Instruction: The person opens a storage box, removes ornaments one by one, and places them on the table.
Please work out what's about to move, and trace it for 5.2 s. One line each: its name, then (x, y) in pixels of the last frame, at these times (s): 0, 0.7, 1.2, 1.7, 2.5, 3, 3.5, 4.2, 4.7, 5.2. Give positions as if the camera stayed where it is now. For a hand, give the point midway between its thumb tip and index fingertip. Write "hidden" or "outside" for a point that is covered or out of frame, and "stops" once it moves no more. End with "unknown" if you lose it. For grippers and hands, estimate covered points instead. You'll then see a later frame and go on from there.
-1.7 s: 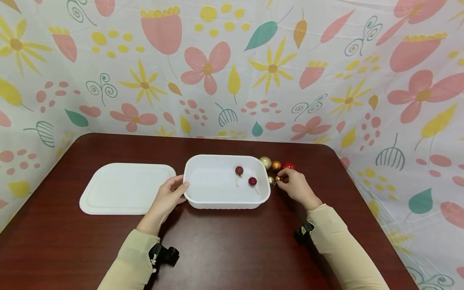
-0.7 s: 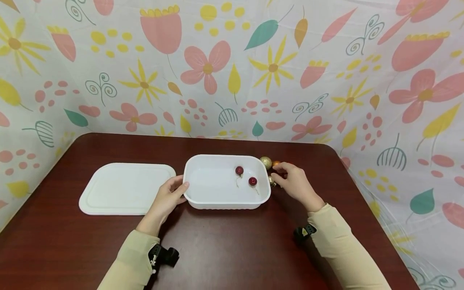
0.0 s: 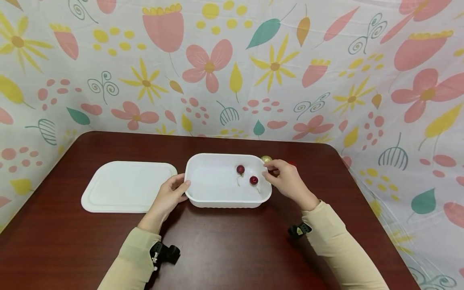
small shiny dark red ball ornament: (254, 180) (254, 180) (254, 180) (252, 180) (250, 180) (253, 176) (262, 172) (277, 170) (288, 172) (292, 174)
right hand: (271, 170) (260, 172) (258, 178) (257, 180) (255, 180) (257, 177) (266, 173) (283, 170) (294, 170) (298, 172)

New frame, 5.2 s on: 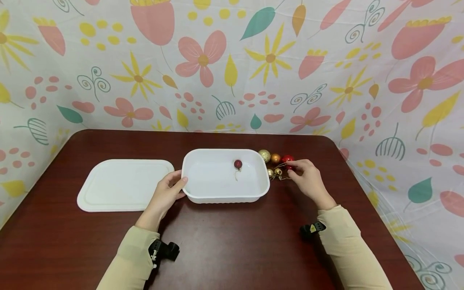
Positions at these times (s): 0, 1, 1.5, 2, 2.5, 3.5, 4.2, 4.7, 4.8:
right hand: (296, 166) (293, 173) (292, 172) (286, 168) (276, 165) (254, 163) (244, 165) (243, 169) (243, 171)

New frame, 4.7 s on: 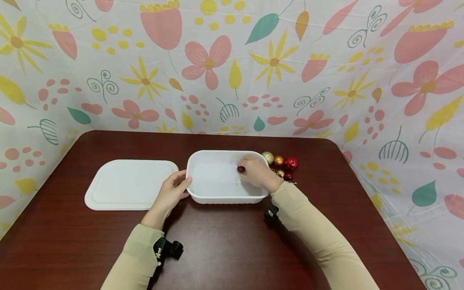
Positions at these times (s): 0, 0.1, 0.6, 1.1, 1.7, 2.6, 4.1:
small matte dark red ball ornament: (241, 169) (242, 171) (242, 172) (240, 172) (242, 172) (256, 169) (299, 171)
right hand: (246, 171) (246, 172) (248, 172) (249, 172) (248, 173) (261, 170) (307, 172)

